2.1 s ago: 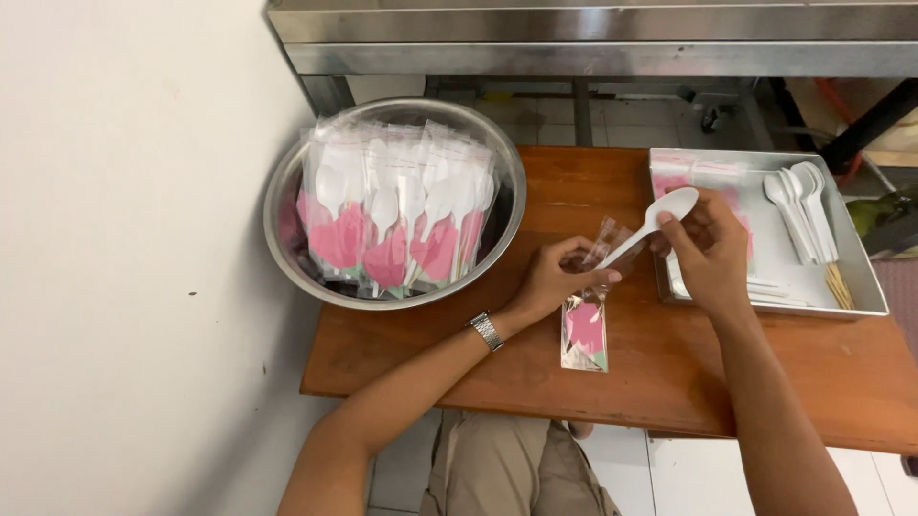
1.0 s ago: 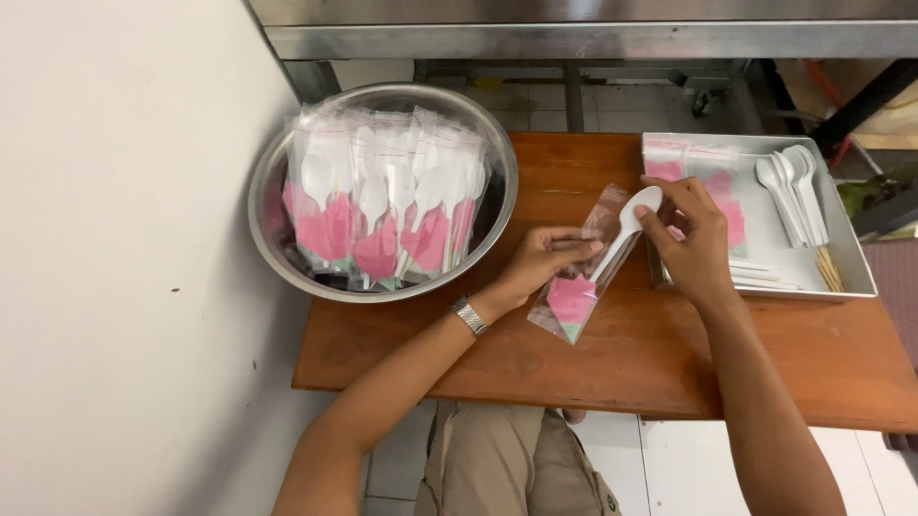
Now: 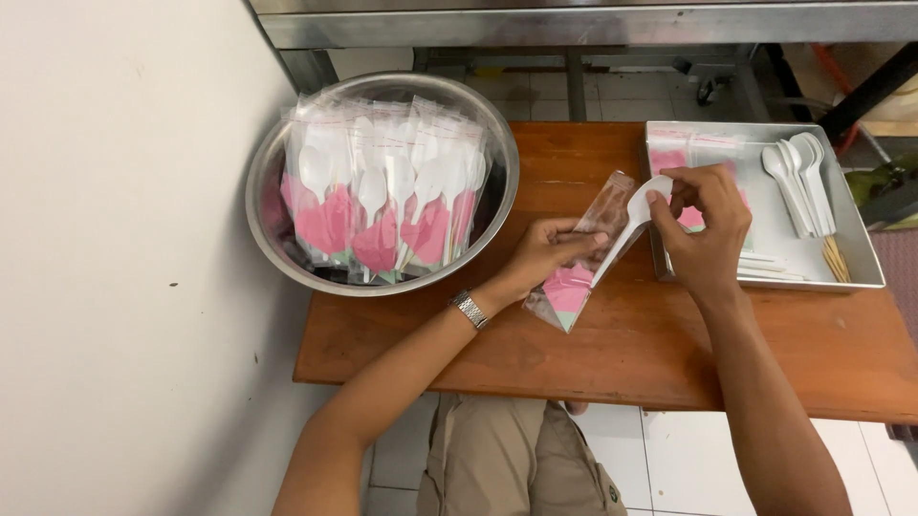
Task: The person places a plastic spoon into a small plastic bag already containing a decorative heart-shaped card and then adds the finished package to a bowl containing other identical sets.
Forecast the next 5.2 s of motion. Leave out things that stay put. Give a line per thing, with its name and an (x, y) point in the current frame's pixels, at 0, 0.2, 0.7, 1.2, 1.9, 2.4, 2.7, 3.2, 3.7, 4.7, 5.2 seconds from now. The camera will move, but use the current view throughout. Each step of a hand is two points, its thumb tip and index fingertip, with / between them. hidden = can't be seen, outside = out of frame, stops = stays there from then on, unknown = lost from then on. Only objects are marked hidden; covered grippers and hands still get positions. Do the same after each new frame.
clear plastic bag with pink card: (581, 258) (590, 265) (587, 273) (580, 259) (568, 254) (566, 257) (567, 258) (568, 258) (562, 228) (584, 247) (578, 258)
white plastic spoon: (631, 228) (631, 224) (590, 249) (570, 254) (559, 254) (557, 255) (556, 256) (557, 255) (549, 235) (573, 249) (571, 254)
wooden toothpick: hidden hidden hidden hidden hidden hidden hidden hidden (654, 152) (649, 172) (599, 207)
left hand: (604, 240)/(606, 225) (604, 240)/(616, 235) (607, 242)/(616, 234) (594, 226)/(591, 225) (601, 232)/(593, 224) (602, 234)/(594, 224) (602, 236)/(594, 226) (597, 235)/(582, 235) (589, 217)/(571, 202) (618, 246)/(605, 221) (619, 255)/(608, 224)
right hand: (654, 188)/(666, 173) (659, 187)/(671, 176) (622, 204)/(635, 203) (709, 172)/(660, 171) (840, 255)/(850, 255) (844, 256)/(850, 254) (843, 253)/(850, 253) (845, 244)/(850, 242) (651, 171)/(643, 125) (679, 158)/(679, 161) (607, 193)/(610, 193)

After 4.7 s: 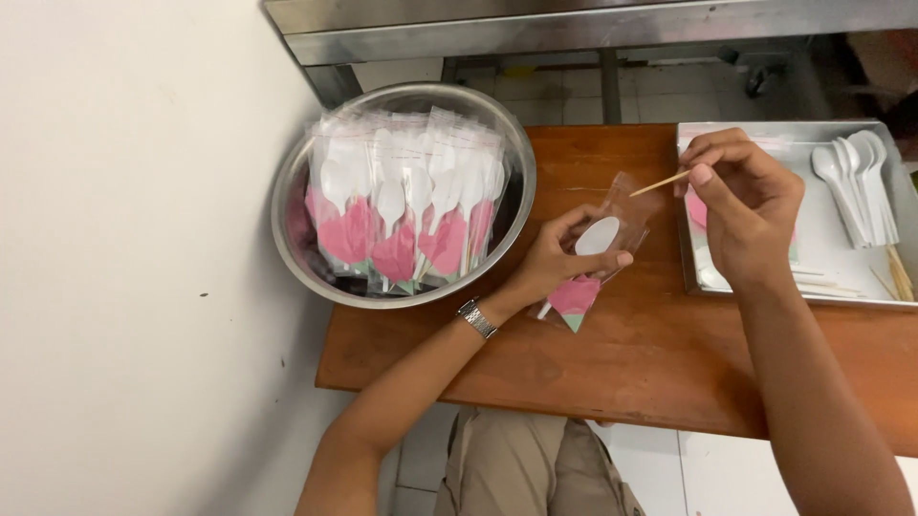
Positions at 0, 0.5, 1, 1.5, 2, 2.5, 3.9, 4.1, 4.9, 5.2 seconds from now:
clear plastic bag with pink card: (592, 261) (588, 271) (584, 241) (619, 214) (618, 222) (459, 142) hidden hidden hidden hidden
white plastic spoon: (581, 262) (581, 267) (573, 250) (605, 222) (598, 225) (439, 150) hidden hidden hidden hidden
wooden toothpick: (661, 183) (609, 219) hidden hidden hidden hidden hidden hidden hidden hidden
clear plastic bag with pink card: hidden hidden hidden hidden hidden hidden (752, 193) (752, 193) (749, 194) (771, 131)
left hand: (627, 261)/(615, 233) (630, 270)/(620, 236) (624, 238)/(602, 200) (612, 225)/(607, 200) (611, 240)/(603, 204) (455, 169)/(436, 123) (604, 273)/(581, 279) (607, 280)/(584, 287) (600, 274)/(577, 287) (607, 267)/(595, 271)
right hand: (694, 168)/(694, 171) (617, 205)/(621, 204) (613, 217)/(605, 177) (619, 211)/(634, 177) (628, 211)/(635, 205) (710, 142)/(675, 175) (738, 211)/(738, 208) (726, 203)/(752, 197) (750, 218)/(809, 180) (752, 152)/(756, 141)

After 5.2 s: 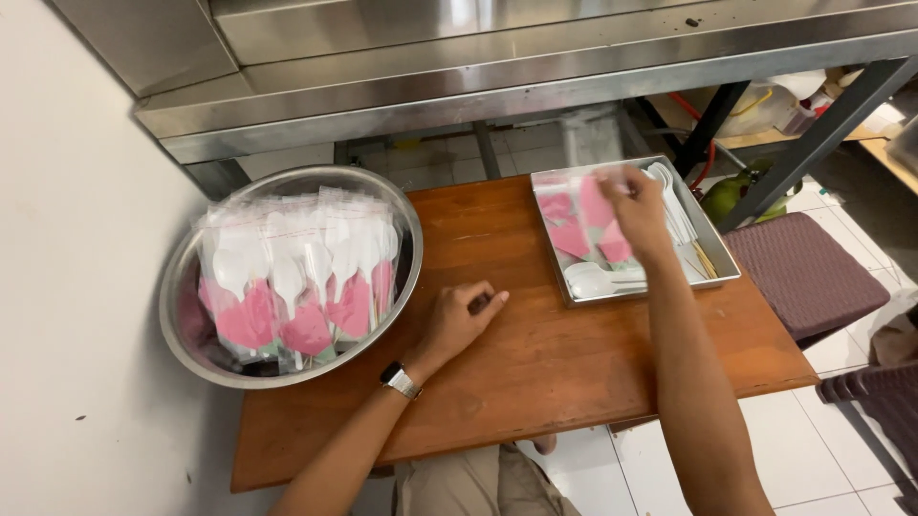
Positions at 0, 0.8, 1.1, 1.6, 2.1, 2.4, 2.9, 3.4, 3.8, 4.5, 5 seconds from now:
clear plastic bag with pink card: (597, 172) (495, 306) (496, 307) (479, 304) (479, 306) (486, 311) (488, 310) (482, 312) (485, 307) (487, 311) (490, 318)
white plastic spoon: hidden hidden hidden (619, 271) (611, 213) (579, 190) (534, 221) (502, 249) (497, 262) (490, 289) (480, 309)
left hand: (506, 299)/(497, 305) (491, 277)/(493, 274) (496, 272)/(497, 269) (487, 275)/(484, 275) (490, 277)/(486, 276) (501, 286)/(493, 285) (504, 282)/(496, 274) (506, 281)/(499, 277) (496, 274)/(494, 264) (504, 287)/(500, 270) (500, 279)/(497, 268)
right hand: (591, 189)/(592, 180) (639, 213)/(644, 205) (591, 275)/(589, 266) (588, 267)/(594, 265) (618, 181)/(624, 189) (601, 166)/(608, 172) (554, 197)/(554, 189) (508, 226)/(517, 220) (505, 243)/(512, 233) (498, 244)/(505, 238) (483, 256)/(484, 263)

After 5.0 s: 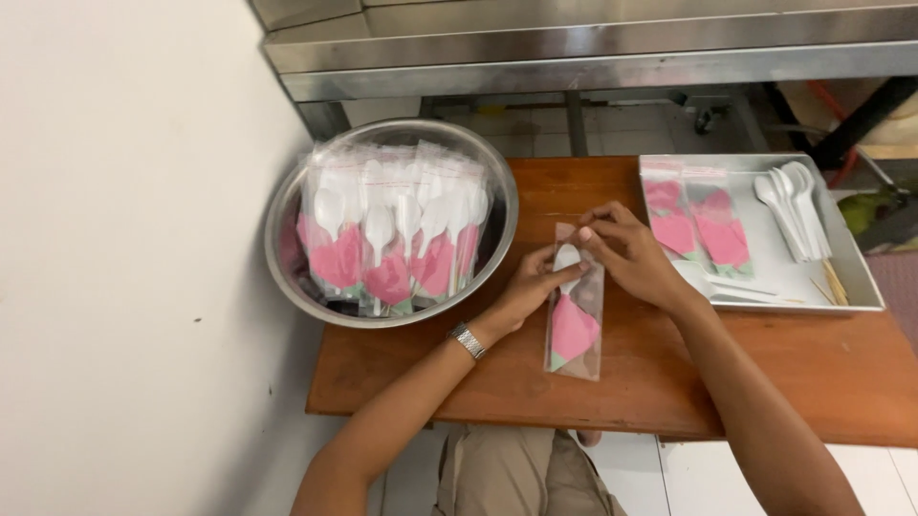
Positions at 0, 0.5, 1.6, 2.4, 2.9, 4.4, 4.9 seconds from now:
clear plastic bag with pink card: (577, 302) (575, 300) (560, 283) (565, 296) (570, 274) (591, 285) (414, 217)
white plastic spoon: (564, 291) (566, 288) (551, 276) (561, 286) (560, 271) (581, 280) (407, 206)
wooden toothpick: hidden hidden (596, 202) (573, 238) hidden hidden hidden
left hand: (592, 264)/(588, 252) (593, 266)/(587, 253) (585, 269)/(567, 235) (596, 281)/(587, 245) (587, 259)/(577, 220) (589, 297)/(596, 247) (422, 212)/(403, 160)
right hand: (579, 236)/(578, 245) (839, 267)/(831, 277) (595, 200)/(591, 173) (576, 234)/(579, 225) (594, 230)/(594, 178) (661, 177)/(635, 198) (649, 179)/(619, 211)

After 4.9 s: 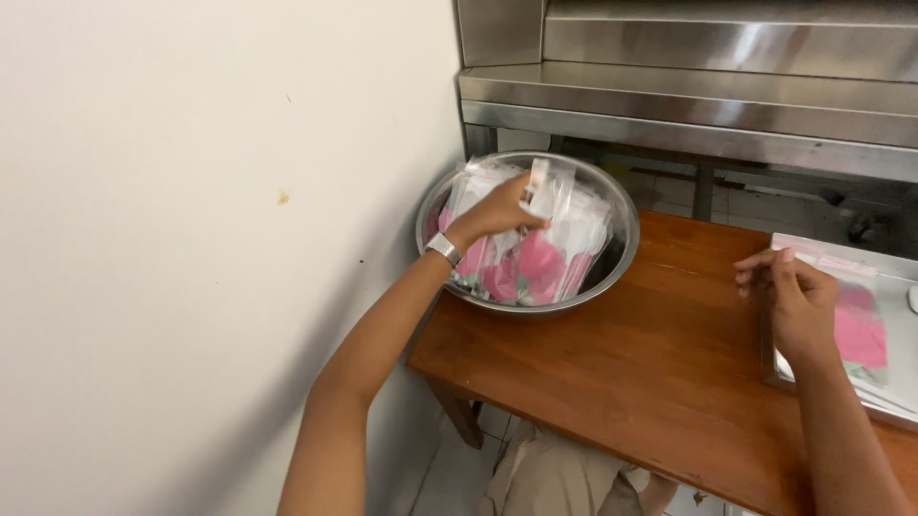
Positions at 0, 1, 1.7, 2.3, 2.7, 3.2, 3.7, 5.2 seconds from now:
clear plastic bag with pink card: hidden (840, 310) (853, 313) (727, 269) (662, 307) (659, 308) (655, 307) (677, 330)
white plastic spoon: hidden hidden hidden hidden hidden hidden (838, 367) (749, 277)
left hand: (551, 226)/(545, 181) (689, 345)/(687, 338) (678, 327)/(680, 320) (678, 291)/(683, 280) (678, 280)/(677, 277) (680, 284)/(676, 278) (670, 292)/(670, 289) (702, 321)/(702, 301)
right hand: (781, 247)/(740, 273) (848, 324)/(876, 325) (869, 315)/(879, 314) (739, 288)/(766, 241) (785, 289)/(797, 284) (794, 367)/(810, 353) (827, 345)/(820, 354) (782, 261)/(805, 236)

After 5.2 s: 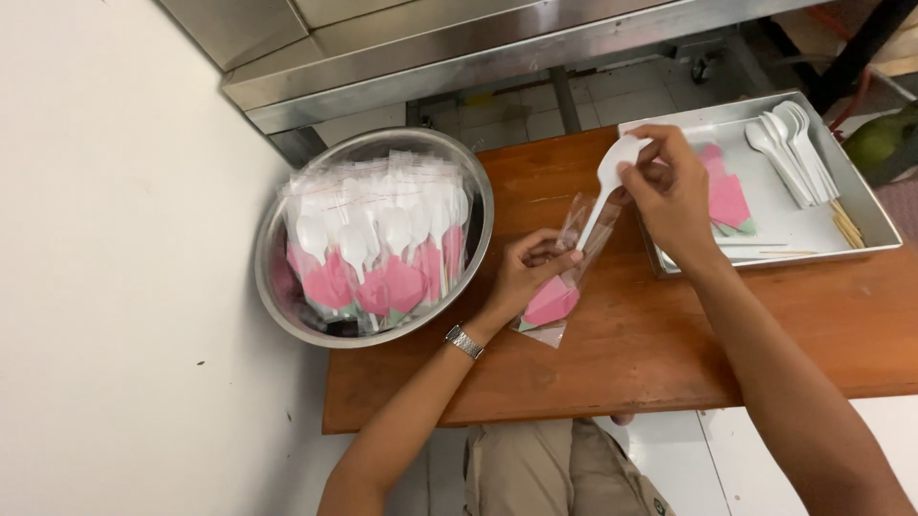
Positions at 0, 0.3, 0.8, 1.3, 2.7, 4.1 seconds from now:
clear plastic bag with pink card: (565, 272) (566, 267) (565, 279) (578, 278) (561, 279) (547, 277)
white plastic spoon: (605, 193) (592, 207) (557, 250) (560, 273) (547, 273) (544, 270)
left hand: (582, 256)/(576, 234) (576, 247)/(573, 234) (572, 252)/(568, 244) (578, 246)/(570, 232) (561, 250)/(555, 250) (578, 258)/(569, 225)
right hand: (627, 166)/(637, 133) (615, 165)/(624, 161) (569, 206)/(580, 201) (557, 218)/(562, 223) (860, 212)/(857, 211) (566, 202)/(572, 189)

